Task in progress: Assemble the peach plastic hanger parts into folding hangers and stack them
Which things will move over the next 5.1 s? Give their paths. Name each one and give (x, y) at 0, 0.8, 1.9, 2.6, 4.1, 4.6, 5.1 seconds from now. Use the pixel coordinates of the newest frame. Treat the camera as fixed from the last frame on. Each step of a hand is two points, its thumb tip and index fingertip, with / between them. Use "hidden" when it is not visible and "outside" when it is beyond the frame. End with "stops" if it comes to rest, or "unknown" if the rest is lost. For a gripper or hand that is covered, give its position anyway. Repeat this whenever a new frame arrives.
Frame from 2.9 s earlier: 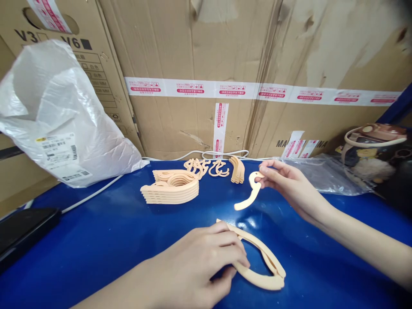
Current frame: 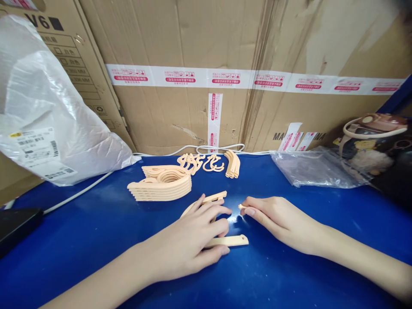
peach folding hanger: (216, 223) (214, 212) (215, 216) (217, 232) (227, 237) (226, 235) (222, 221)
short peach notched hanger piece: (243, 209) (250, 216) (254, 228) (237, 235) (234, 218) (213, 233) (209, 228)
left hand: (226, 249)/(223, 247) (226, 230)/(229, 233) (226, 238)/(226, 242) (213, 220)/(223, 209) (209, 229)/(232, 207) (225, 260)/(232, 207) (221, 246)/(229, 201)
right hand: (245, 208)/(250, 223) (243, 220)/(252, 232) (245, 228)/(255, 234) (257, 251)/(242, 260) (243, 222)/(235, 215) (238, 237)/(227, 216) (239, 210)/(249, 219)

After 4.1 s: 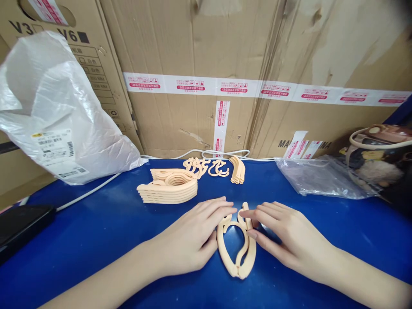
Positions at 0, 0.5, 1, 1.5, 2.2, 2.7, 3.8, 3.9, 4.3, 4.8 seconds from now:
peach folding hanger: (236, 243) (235, 241) (231, 226) (232, 226) (232, 227) (231, 224) (172, 176) stops
short peach notched hanger piece: (243, 224) (222, 238) (218, 233) (219, 234) (219, 234) (219, 231) hidden hidden hidden hidden
left hand: (218, 234)/(241, 213) (234, 267)/(241, 212) (230, 251)/(238, 207) (240, 267)/(240, 204) (236, 261)/(239, 203) (232, 249)/(238, 200) (176, 185)/(177, 159) (178, 185)/(177, 160) stops
right hand: (252, 228)/(243, 221) (248, 243)/(236, 222) (248, 216)/(258, 226) (251, 219)/(262, 230) (251, 220)/(262, 233) (252, 219)/(259, 231) (249, 248)/(232, 214) stops

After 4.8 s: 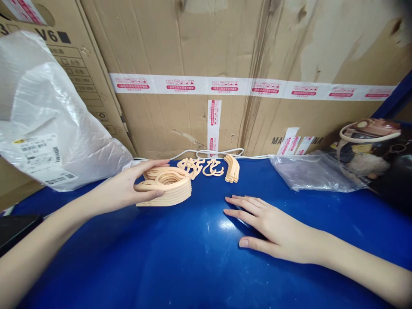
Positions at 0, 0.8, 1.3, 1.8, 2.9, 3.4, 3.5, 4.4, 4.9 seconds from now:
long curved peach hanger arm: hidden hidden hidden (232, 166) (234, 225) (230, 228) (229, 229) stops
long curved peach hanger arm: hidden hidden hidden (235, 166) (237, 231) (233, 223) (233, 222) (230, 223) (228, 225)
left hand: (166, 189)/(169, 164) (139, 164)/(146, 156) (211, 237)/(224, 212) (216, 256)/(226, 222) (209, 236)/(219, 235) (210, 234)/(225, 228) (209, 234)/(223, 228) (210, 239)/(212, 232) (207, 239)/(207, 234)

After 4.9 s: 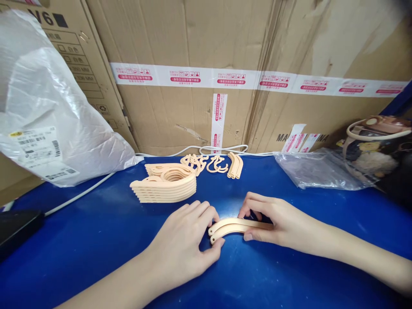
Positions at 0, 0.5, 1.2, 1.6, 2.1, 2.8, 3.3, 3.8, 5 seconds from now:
long curved peach hanger arm: (238, 229) (243, 231) (242, 232) (242, 231) (238, 247) (236, 244) (240, 249) stops
long curved peach hanger arm: (238, 222) (239, 223) (237, 224) (237, 222) (238, 238) (236, 234) (238, 240) stops
peach hanger hook: (212, 166) (210, 166) (207, 201) (210, 204) stops
short peach notched hanger piece: hidden hidden hidden hidden hidden (179, 151) (234, 183) (237, 197) (239, 197)
left hand: (217, 237)/(217, 231) (217, 234)/(214, 231) (189, 142)/(178, 148) unknown
right hand: (244, 238)/(244, 223) (209, 171)/(215, 168) (211, 208)/(215, 208) (230, 221)/(232, 212) (255, 255)/(249, 242) (253, 256)/(248, 240) (248, 171)/(241, 170) (251, 196)/(251, 198) (250, 192)/(250, 193)

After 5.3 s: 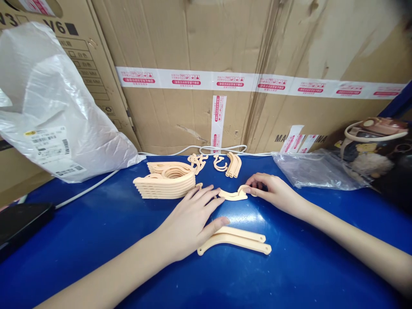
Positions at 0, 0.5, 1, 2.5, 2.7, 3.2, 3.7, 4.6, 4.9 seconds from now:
long curved peach hanger arm: (234, 240) (234, 240) (234, 240) (234, 240) (234, 240) (234, 240) (234, 240) (238, 240) (246, 240)
peach hanger hook: (201, 189) (200, 188) (200, 187) (206, 199) (206, 199) (210, 202) (243, 220) (232, 198) (233, 197)
left hand: (228, 220)/(226, 200) (229, 219)/(229, 202) (229, 217)/(228, 200) (202, 206)/(210, 204) (204, 209)/(205, 208) (205, 206)/(205, 211) (231, 226)/(233, 225) (218, 242)/(214, 244) (226, 236)/(220, 237)
right hand: (243, 189)/(245, 190) (250, 194)/(245, 190) (250, 196)/(244, 189) (245, 205)/(235, 202) (246, 204)/(237, 201) (252, 199)/(242, 198) (236, 199)/(230, 196) (231, 202)/(236, 210) (231, 201)/(236, 210)

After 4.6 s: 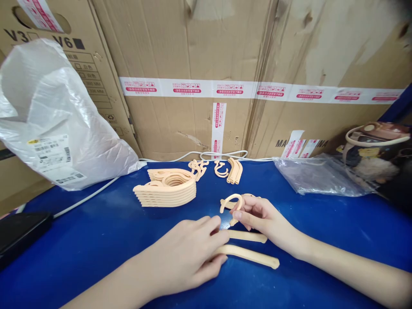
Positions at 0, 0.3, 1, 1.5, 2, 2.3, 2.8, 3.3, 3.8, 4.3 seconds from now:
long curved peach hanger arm: (241, 252) (250, 252) (179, 241) (192, 263) (188, 261) (188, 272) (178, 279) (174, 270) (182, 219) (190, 226)
left hand: (220, 255)/(216, 257) (229, 248)/(223, 249) (214, 195)/(199, 222) (226, 220)/(214, 238) (226, 213)/(218, 252) (234, 253)/(216, 261) (237, 247)/(211, 260) (230, 242)/(201, 257) (221, 224)/(202, 242) (221, 242)/(207, 247)

